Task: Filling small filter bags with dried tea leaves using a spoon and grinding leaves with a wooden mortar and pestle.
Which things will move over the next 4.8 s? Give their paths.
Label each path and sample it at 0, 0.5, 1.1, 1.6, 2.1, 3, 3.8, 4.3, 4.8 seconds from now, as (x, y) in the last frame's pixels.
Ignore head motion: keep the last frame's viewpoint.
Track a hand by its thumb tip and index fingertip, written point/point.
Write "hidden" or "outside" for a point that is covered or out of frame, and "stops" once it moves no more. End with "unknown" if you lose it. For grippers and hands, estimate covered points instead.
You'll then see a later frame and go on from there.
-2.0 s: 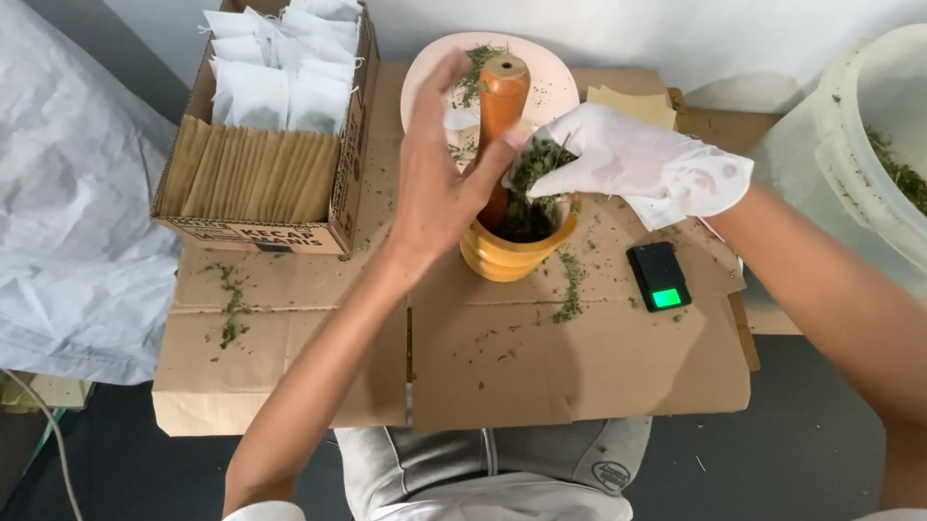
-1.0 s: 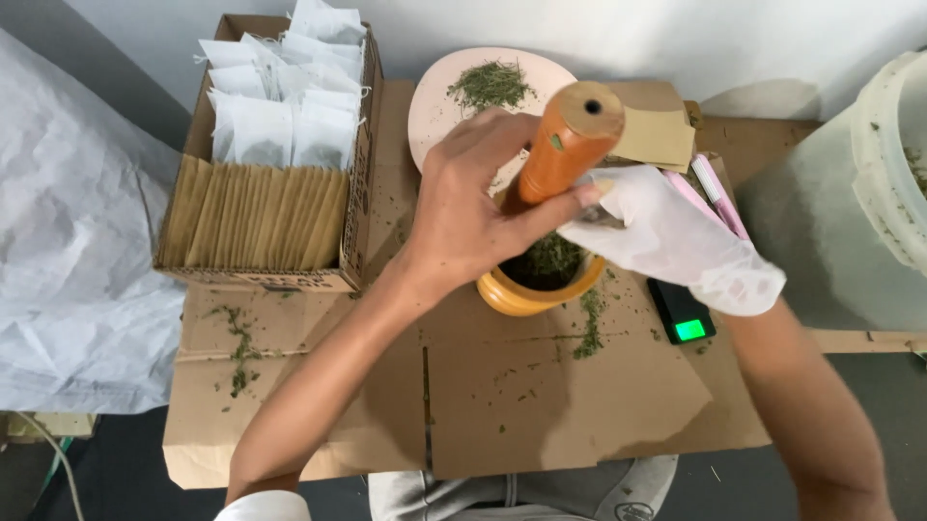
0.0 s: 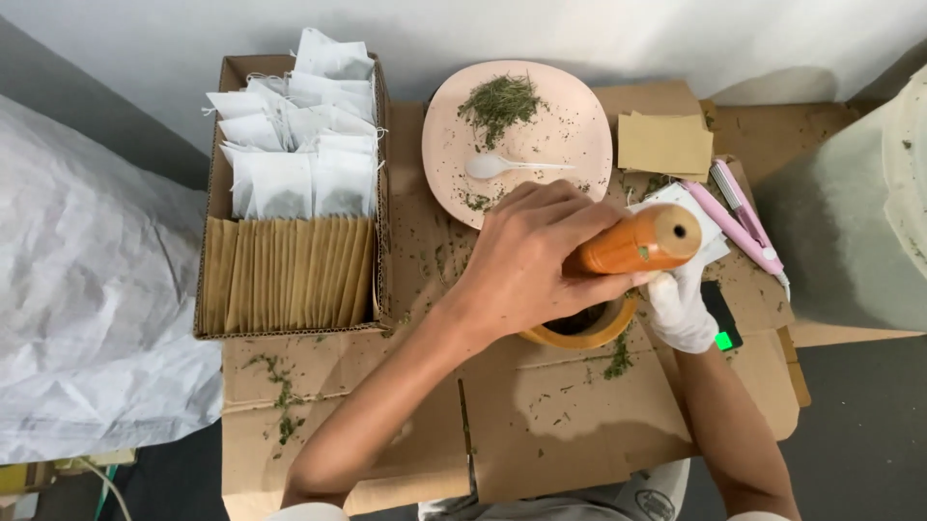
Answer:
wooden pestle: (611, 249) (618, 274) (646, 269) (645, 261) (672, 289) (688, 282) (659, 287) (722, 309) (636, 305)
wooden mortar: (579, 307) (583, 328) (579, 314) (588, 330) (589, 317) stops
left hand: (638, 275)/(622, 229) (658, 301)/(645, 242) (688, 313)/(663, 258) (666, 299)/(671, 226) (580, 381)/(556, 268) (582, 372)/(546, 281) (587, 375)/(551, 276) (584, 373)/(548, 282) (592, 376)/(556, 280)
right hand: (629, 247)/(632, 231) (631, 227)/(630, 209) (643, 260)/(632, 236) (607, 296)/(606, 244) (638, 273)/(660, 282) (678, 252)/(699, 259) (653, 259)/(674, 287) (727, 287)/(757, 307) (677, 238)/(664, 264)

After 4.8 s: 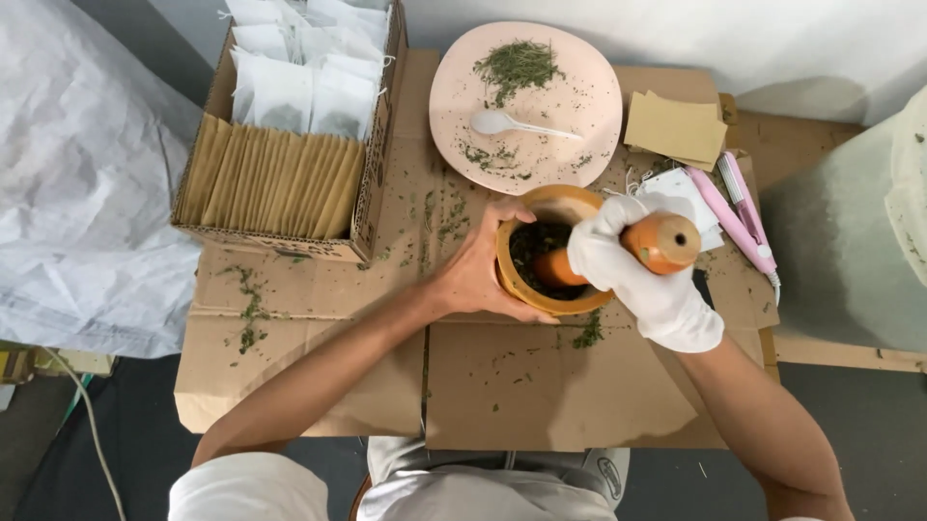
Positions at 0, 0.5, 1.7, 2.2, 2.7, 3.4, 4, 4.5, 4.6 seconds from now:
wooden pestle: (611, 253) (603, 206) (638, 228) (638, 255) (594, 231) (649, 242) (595, 249) (620, 228) (614, 216)
left hand: (555, 320)/(535, 217) (554, 323)/(535, 214) (552, 320)/(548, 189) (541, 314)/(535, 190) stops
right hand: (663, 184)/(646, 214) (574, 183)/(592, 206) (602, 208)/(625, 218) (647, 216)/(680, 236) (559, 214)/(571, 222) (628, 224)/(658, 245) (552, 218)/(576, 244) (576, 219)/(600, 202) (582, 184)/(598, 184)

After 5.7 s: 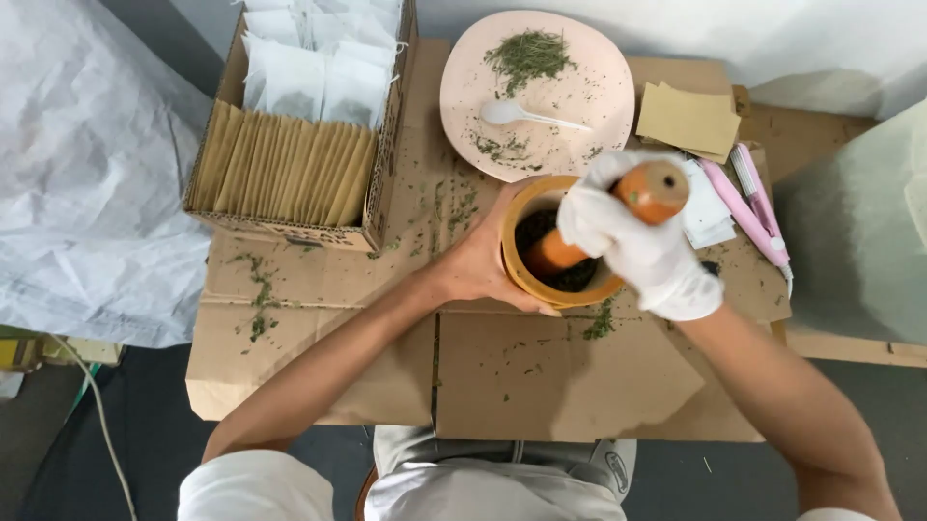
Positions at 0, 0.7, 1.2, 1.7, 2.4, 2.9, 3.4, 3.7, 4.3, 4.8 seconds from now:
wooden pestle: (608, 220) (668, 227) (621, 213) (632, 229) (627, 212) (608, 214) (628, 204) (613, 244) (616, 215) (611, 210)
left hand: (548, 314)/(548, 174) (549, 311)/(550, 174) (552, 309)/(549, 171) (554, 314)/(552, 176) (554, 314)/(550, 179) (556, 314)/(553, 180) (559, 314)/(557, 181) (550, 315)/(553, 183) (553, 325)/(560, 194) (558, 314)/(560, 178)
right hand: (573, 189)/(586, 207) (639, 198)/(661, 220) (590, 176)/(603, 200) (572, 209)/(586, 232) (575, 188)/(596, 206) (562, 187)/(579, 221) (576, 182)/(598, 207) (566, 204)/(588, 234) (560, 208)/(582, 222) (560, 196)/(575, 216)

